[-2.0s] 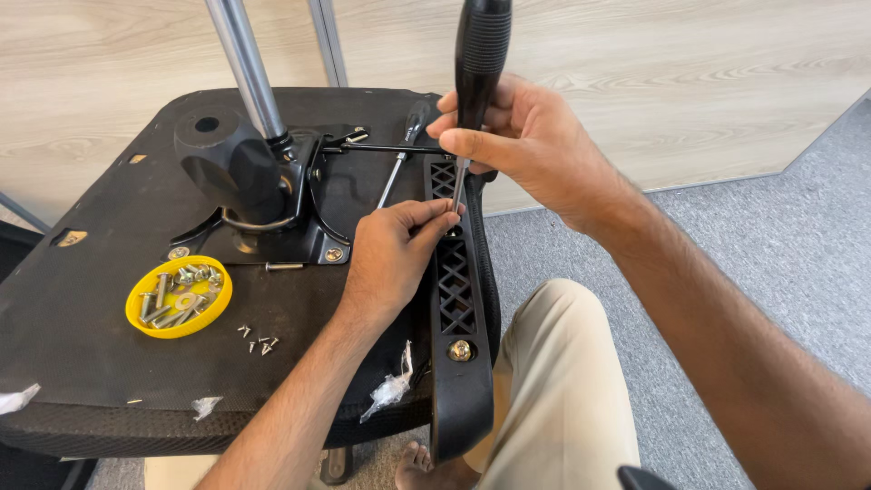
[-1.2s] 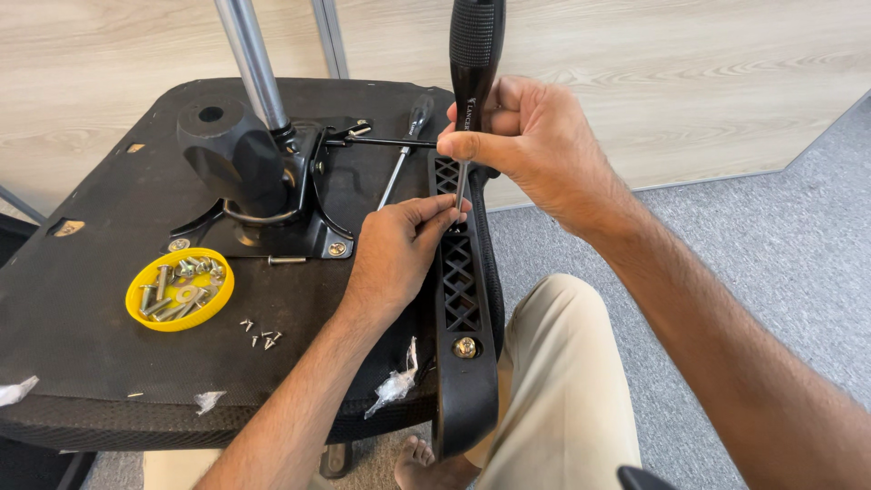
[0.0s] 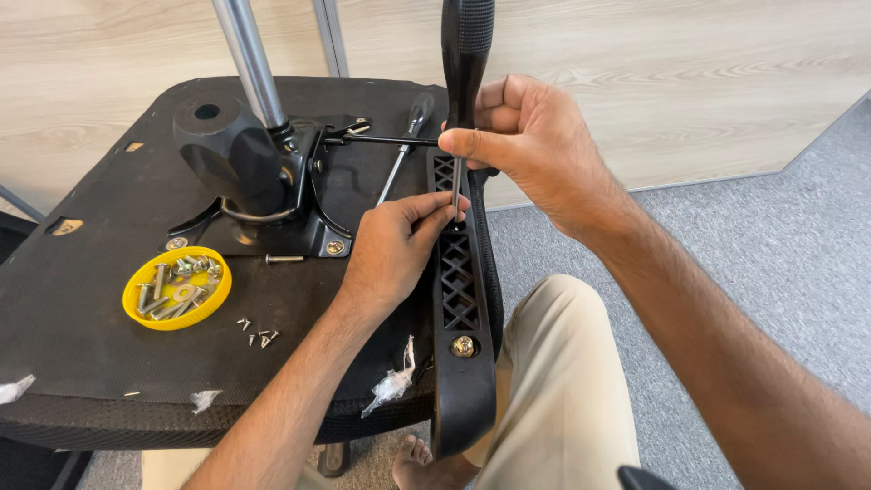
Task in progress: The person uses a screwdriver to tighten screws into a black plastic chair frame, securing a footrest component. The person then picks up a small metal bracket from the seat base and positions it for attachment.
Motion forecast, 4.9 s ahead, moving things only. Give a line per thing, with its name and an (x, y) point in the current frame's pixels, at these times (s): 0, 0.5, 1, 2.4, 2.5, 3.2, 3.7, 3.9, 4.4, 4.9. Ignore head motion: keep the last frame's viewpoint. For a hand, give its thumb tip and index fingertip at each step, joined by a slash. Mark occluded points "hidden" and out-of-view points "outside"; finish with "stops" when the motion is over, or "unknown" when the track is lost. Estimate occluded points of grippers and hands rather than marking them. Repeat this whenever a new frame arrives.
black-handled screwdriver with shorter shaft: (463, 90) (513, 154) (512, 229) hidden hidden (395, 262) (469, 240) (471, 234) (387, 219) (359, 265)
shiny metal screw: (463, 346) (463, 346) (465, 339) hidden hidden hidden hidden hidden (436, 362) (436, 362)
left hand: (455, 210)/(463, 202) (445, 341)/(448, 306) (461, 352)/(457, 320) (466, 352)/(449, 321) (464, 351)/(449, 325) (463, 349)/(457, 325) (462, 346)/(456, 326) (460, 345)/(457, 330) (368, 247)/(383, 249) (369, 209)/(344, 196)
right hand: (452, 140)/(461, 114) (509, 193)/(495, 149) (489, 253)/(485, 196) (461, 272)/(452, 222) (472, 281)/(448, 221) (457, 292)/(455, 258) (473, 308)/(469, 300) (470, 293)/(482, 280) (413, 235)/(437, 179) (369, 279)/(405, 213)

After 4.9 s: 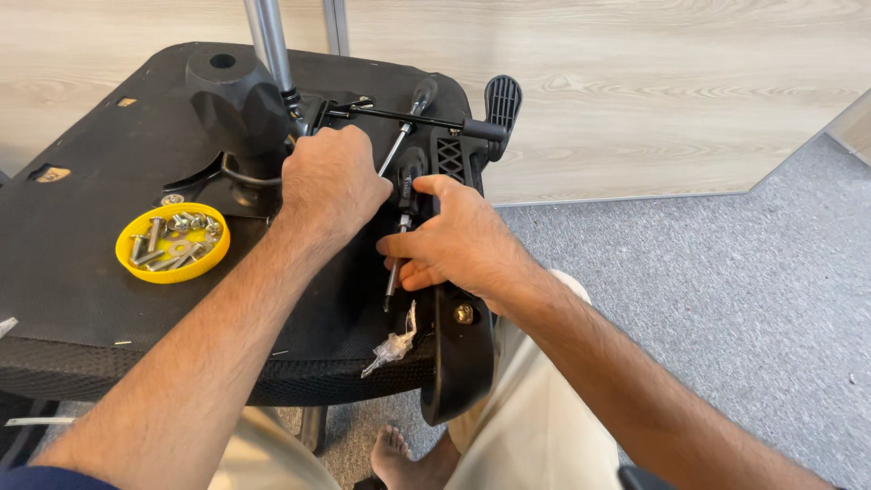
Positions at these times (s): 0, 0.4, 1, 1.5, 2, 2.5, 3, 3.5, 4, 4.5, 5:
black-handled screwdriver with longer shaft: (406, 128) (374, 157) (343, 228) (467, 79) (505, 109) (514, 120) (511, 120) (508, 116) (516, 116) (542, 114) (518, 97)
shiny metal screw: (464, 314) (464, 314) (464, 314) (464, 314) (464, 314) (463, 318) (463, 317) (466, 320) (470, 322) (478, 318) (479, 324)
left hand: (378, 184)/(353, 170) (344, 216)/(323, 237) (344, 362)/(330, 351) (464, 277)/(461, 266) (473, 283)/(470, 270) (471, 289)/(472, 268) (471, 290)/(469, 271) (474, 291)/(470, 273) (477, 295)/(475, 279) (469, 295)/(481, 277) (472, 300)/(469, 273)
right hand: (382, 248)/(416, 190) (398, 213)/(397, 214) (345, 232)/(341, 263) (475, 139)/(449, 113) (503, 184)/(473, 139) (492, 240)/(467, 223) (490, 237)/(469, 226) (488, 237)/(468, 223) (486, 229)/(476, 221) (509, 203)/(484, 147) (520, 136)/(487, 109)

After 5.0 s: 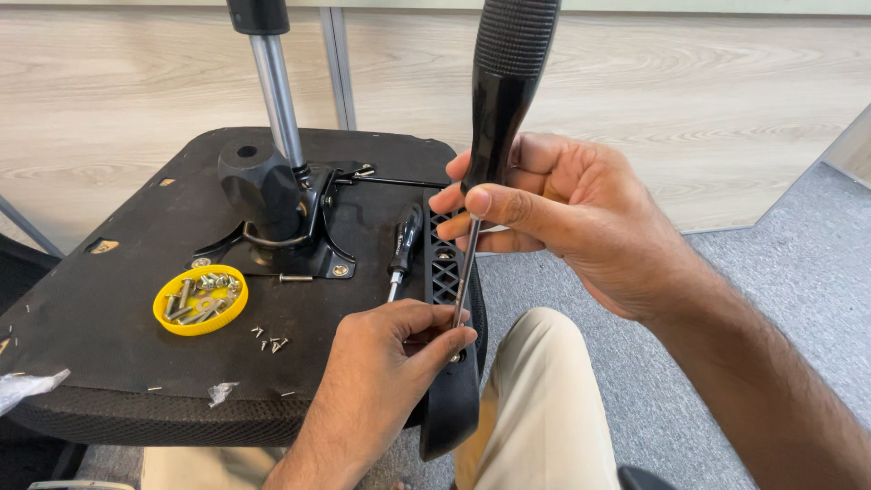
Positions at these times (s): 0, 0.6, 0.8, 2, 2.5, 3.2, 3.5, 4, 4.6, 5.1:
black-handled screwdriver with longer shaft: (487, 163) (475, 166) (478, 170) (477, 173) (499, 173) (474, 173) (475, 175) (472, 176) (463, 180) (472, 179)
right hand: (481, 199)/(458, 177) (483, 183)/(453, 155) (462, 200)/(471, 157) (479, 192)/(451, 166) (470, 181)/(457, 164) (455, 200)/(453, 164) (485, 189)/(439, 148) (491, 192)/(447, 157) (487, 185)/(439, 144) (492, 184)/(443, 143)

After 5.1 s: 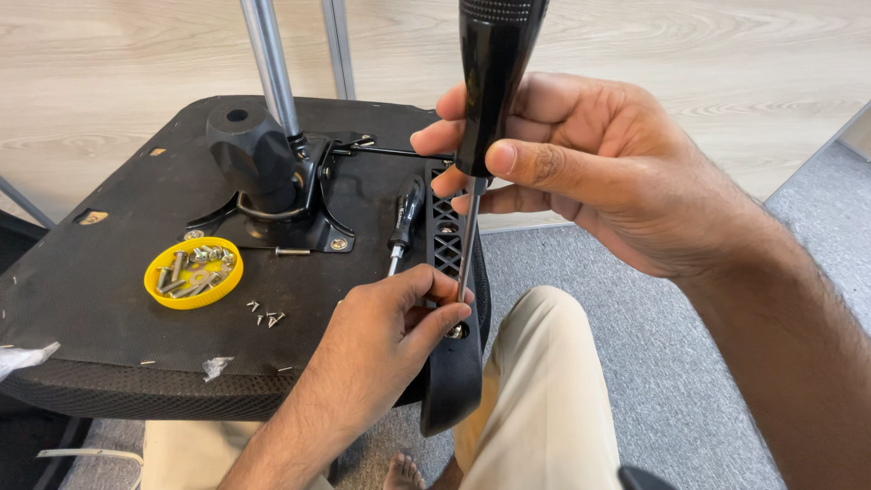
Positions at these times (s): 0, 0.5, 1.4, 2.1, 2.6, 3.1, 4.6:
black-handled screwdriver with longer shaft: (479, 150) (474, 153) (464, 153) (468, 153) (471, 157) (492, 152) (497, 161)
right hand: (501, 153)/(448, 109) (479, 176)/(446, 131) (492, 151)/(434, 116) (499, 147)/(447, 110) (492, 163)/(445, 128) (474, 178)/(473, 109) (470, 268)/(452, 252)

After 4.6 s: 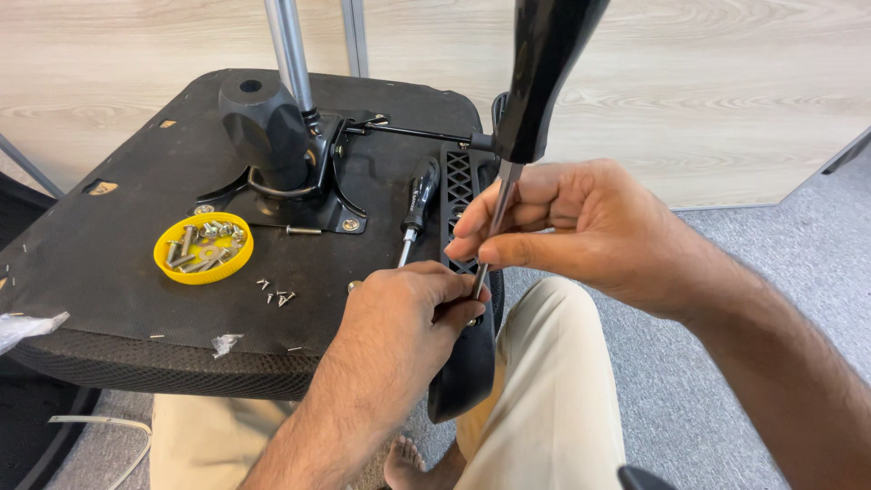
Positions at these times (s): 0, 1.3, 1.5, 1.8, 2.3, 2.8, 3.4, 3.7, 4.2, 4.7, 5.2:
black-handled screwdriver with longer shaft: (520, 144) (552, 140) (550, 137) (550, 136) (528, 128) (555, 133) (543, 131) (536, 131) (539, 138) (524, 138) (528, 146)
left hand: (475, 310)/(479, 294) (481, 299)/(473, 277) (481, 300)/(475, 278) (476, 294)/(483, 278) (480, 319)/(479, 279) (474, 318)/(474, 290) (474, 313)/(471, 280) (487, 293)/(477, 280) (482, 298)/(481, 278) (482, 300)/(474, 283) (474, 297)/(471, 281)
right hand: (489, 254)/(470, 237) (500, 254)/(483, 248) (499, 254)/(515, 269) (488, 244)/(516, 253) (487, 238)/(497, 228) (503, 234)/(485, 227) (500, 248)/(485, 234) (499, 249)/(491, 246) (485, 254)/(497, 241) (495, 244)/(474, 240) (489, 250)/(499, 240)

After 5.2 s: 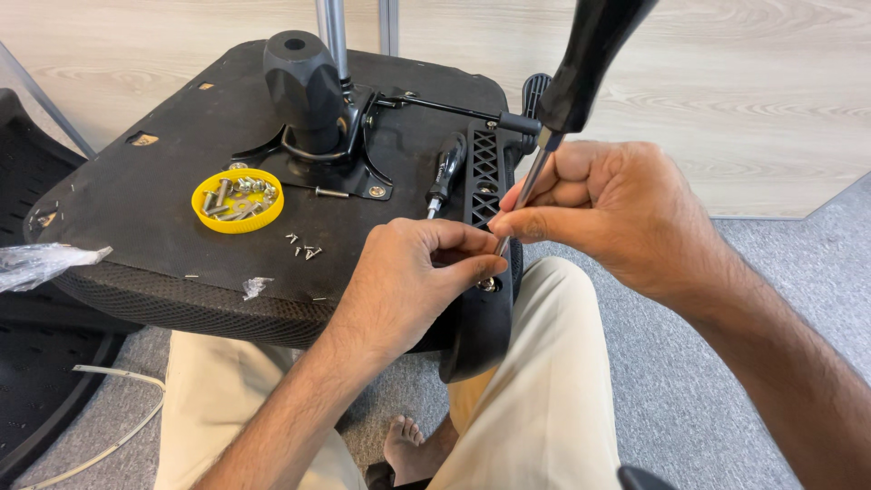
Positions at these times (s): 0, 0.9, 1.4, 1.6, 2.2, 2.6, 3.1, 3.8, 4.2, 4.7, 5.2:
black-handled screwdriver with longer shaft: (559, 120) (568, 113) (559, 112) (564, 112) (553, 116) (562, 120) (568, 121) (592, 113) (572, 113) (553, 114) (545, 116)
left hand: (494, 267)/(491, 253) (501, 269)/(495, 255) (504, 260)/(502, 239) (505, 261)/(500, 248) (500, 272)/(498, 254) (504, 271)/(501, 252) (505, 273)/(502, 256) (506, 273)/(501, 257) (506, 273)/(504, 252) (486, 264)/(492, 250) (495, 280)/(485, 267)
right hand: (514, 220)/(523, 212) (519, 222)/(515, 213) (509, 216)/(521, 208) (515, 220)/(506, 205) (505, 221)/(519, 220) (517, 231)/(501, 205) (510, 225)/(523, 226) (531, 230)/(506, 210) (513, 224)/(493, 207) (519, 224)/(496, 212) (512, 226)/(490, 221)

